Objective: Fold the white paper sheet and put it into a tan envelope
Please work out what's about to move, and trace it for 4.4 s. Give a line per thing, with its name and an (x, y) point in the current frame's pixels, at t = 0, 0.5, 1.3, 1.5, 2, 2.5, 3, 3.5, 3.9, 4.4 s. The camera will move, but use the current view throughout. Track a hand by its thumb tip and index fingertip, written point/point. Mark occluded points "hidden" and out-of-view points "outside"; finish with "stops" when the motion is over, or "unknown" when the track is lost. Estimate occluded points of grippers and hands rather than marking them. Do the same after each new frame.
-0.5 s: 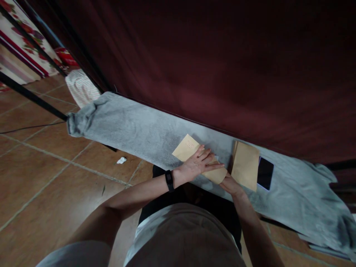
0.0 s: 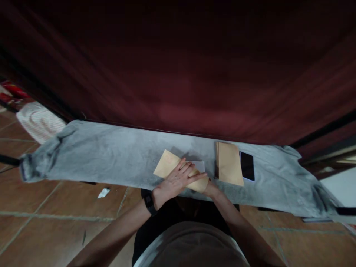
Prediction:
tan envelope: (181, 171) (173, 172) (163, 166) (163, 166) (164, 166) (164, 166) (166, 165) (171, 162) (170, 162) hidden
folded white paper sheet: (196, 167) (196, 167) (190, 171) (190, 171) (204, 165) (197, 170) (195, 170) (198, 170) stops
left hand: (187, 181)/(205, 173) (164, 179)/(175, 161) (156, 178)/(163, 157) (156, 178)/(162, 156) (157, 179)/(163, 156) (161, 177)/(165, 155) (164, 177)/(169, 155) (169, 175)/(175, 156) (188, 179)/(188, 165) unknown

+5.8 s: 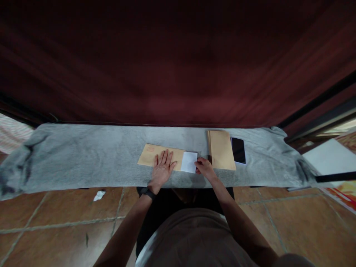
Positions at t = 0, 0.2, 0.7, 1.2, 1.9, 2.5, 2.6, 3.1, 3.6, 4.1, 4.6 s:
tan envelope: (161, 157) (161, 158) (162, 158) (163, 157) (161, 157) (162, 157) (162, 157) (162, 157) (162, 158) (163, 159) (176, 152)
left hand: (175, 164)/(172, 152) (176, 165)/(175, 154) (177, 166)/(177, 156) (177, 167)/(177, 155) (176, 165)/(175, 154) (176, 165)/(175, 154) (176, 165)/(175, 154) (176, 165)/(175, 154) (177, 167)/(175, 156) (177, 168)/(178, 159) (177, 171)/(181, 162)
right hand: (196, 164)/(194, 164) (196, 164)/(193, 164) (192, 162)/(190, 162) (189, 163)/(187, 163) (183, 163)/(182, 164) (182, 161)/(181, 165) unknown

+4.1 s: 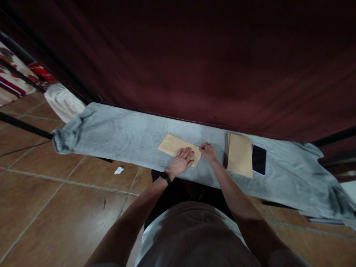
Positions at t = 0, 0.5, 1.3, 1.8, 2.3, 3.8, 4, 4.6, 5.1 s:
tan envelope: (180, 150) (194, 146) (194, 149) (196, 147) (199, 142) (199, 147) stops
left hand: (192, 161)/(194, 153) (192, 163)/(197, 156) (187, 154)/(189, 145) (191, 145)/(190, 141) (192, 145)/(192, 144) (206, 144)/(208, 137) (206, 149)/(209, 141) (205, 165)/(210, 155) (196, 177)/(202, 166)
right hand: (200, 149)/(199, 149) (209, 157)/(212, 158) (208, 162)/(205, 160) (205, 157)/(204, 156) (206, 153)/(205, 154) (204, 170)/(202, 162) (204, 170)/(202, 162) (205, 169)/(203, 162) (203, 162)/(200, 156)

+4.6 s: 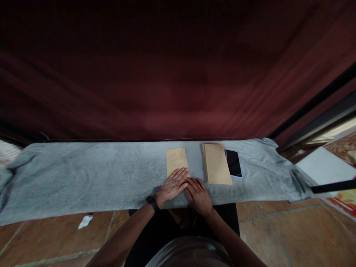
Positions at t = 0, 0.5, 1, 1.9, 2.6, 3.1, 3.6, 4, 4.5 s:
left hand: (187, 186)/(189, 173) (180, 204)/(184, 188) (180, 203)/(185, 187) (181, 204)/(182, 189) (181, 203)/(185, 187) (181, 205)/(184, 188) (182, 206)/(184, 188) (181, 195)/(183, 183) (179, 167)/(179, 159)
right hand: (187, 191)/(183, 183) (184, 184)/(180, 177) (181, 161)/(182, 153) (171, 171)/(172, 162) (181, 167)/(183, 159) (185, 193)/(181, 181) (187, 199)/(183, 186) stops

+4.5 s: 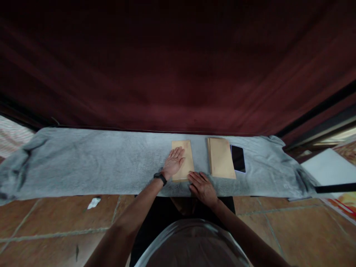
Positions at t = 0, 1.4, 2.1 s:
left hand: (184, 159)/(184, 151) (189, 186)/(190, 174) (177, 175)/(171, 164)

